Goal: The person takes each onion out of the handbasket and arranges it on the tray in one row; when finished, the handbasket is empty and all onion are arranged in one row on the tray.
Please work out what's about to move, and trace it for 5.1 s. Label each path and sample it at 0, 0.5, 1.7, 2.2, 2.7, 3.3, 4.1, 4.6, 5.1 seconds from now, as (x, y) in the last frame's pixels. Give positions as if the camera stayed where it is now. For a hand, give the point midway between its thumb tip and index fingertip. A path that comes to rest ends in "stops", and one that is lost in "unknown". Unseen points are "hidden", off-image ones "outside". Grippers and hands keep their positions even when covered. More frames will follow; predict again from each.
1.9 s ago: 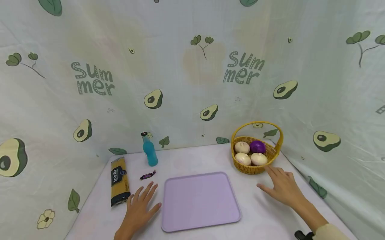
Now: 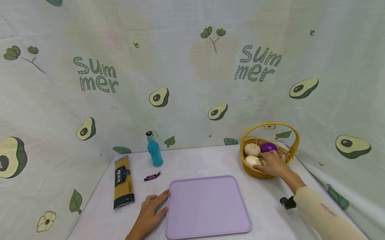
white onion: (253, 162) (253, 161) (255, 157) (255, 158) (254, 159) (250, 161) (241, 164) (235, 167) (228, 171)
right hand: (259, 161) (257, 162) (260, 158) (259, 158) (258, 160) (254, 163) (245, 166) (238, 169) (231, 173)

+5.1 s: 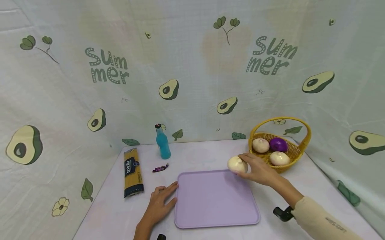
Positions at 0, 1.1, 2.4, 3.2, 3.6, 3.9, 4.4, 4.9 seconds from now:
white onion: (237, 165) (225, 171) (212, 176) (206, 177) (203, 177) (201, 177) (198, 177) (195, 177)
right hand: (241, 167) (229, 174) (215, 179) (208, 179) (206, 179) (204, 179) (201, 179) (196, 179)

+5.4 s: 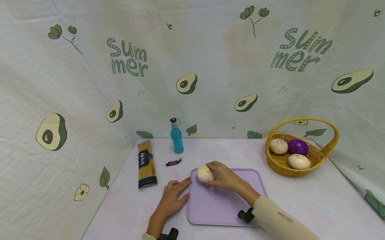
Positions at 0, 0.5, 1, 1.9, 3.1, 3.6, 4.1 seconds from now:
white onion: (205, 174) (202, 174) (199, 173) stops
right hand: (207, 176) (204, 176) (202, 175) (198, 174) (206, 168) (224, 164) (238, 160)

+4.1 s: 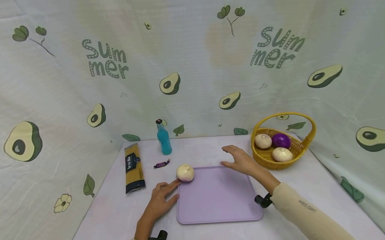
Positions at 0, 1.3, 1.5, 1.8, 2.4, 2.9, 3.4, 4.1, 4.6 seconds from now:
right hand: (224, 157) (247, 153) (251, 152) (256, 150) (267, 149) (274, 149) (280, 150) (281, 152) (282, 155)

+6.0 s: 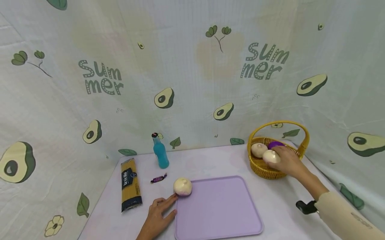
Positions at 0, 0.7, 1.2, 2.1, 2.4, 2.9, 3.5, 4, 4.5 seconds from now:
white onion: (272, 158) (261, 162) (251, 167) (241, 172) (238, 174) (235, 175) (229, 177) (226, 179) (221, 179)
right hand: (272, 157) (261, 161) (251, 167) (241, 173) (239, 174) (235, 177) (229, 180) (225, 181) (220, 182)

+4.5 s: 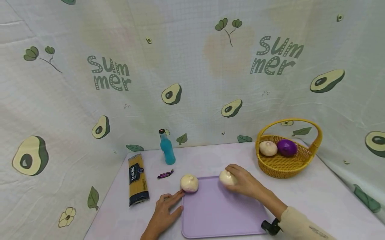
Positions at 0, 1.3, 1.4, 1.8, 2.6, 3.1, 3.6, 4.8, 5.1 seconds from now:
white onion: (228, 177) (216, 180) (216, 180) (213, 181) (208, 182) stops
right hand: (227, 180) (216, 182) (215, 182) (212, 182) (208, 183) (206, 184) (206, 182) (254, 156) (263, 151)

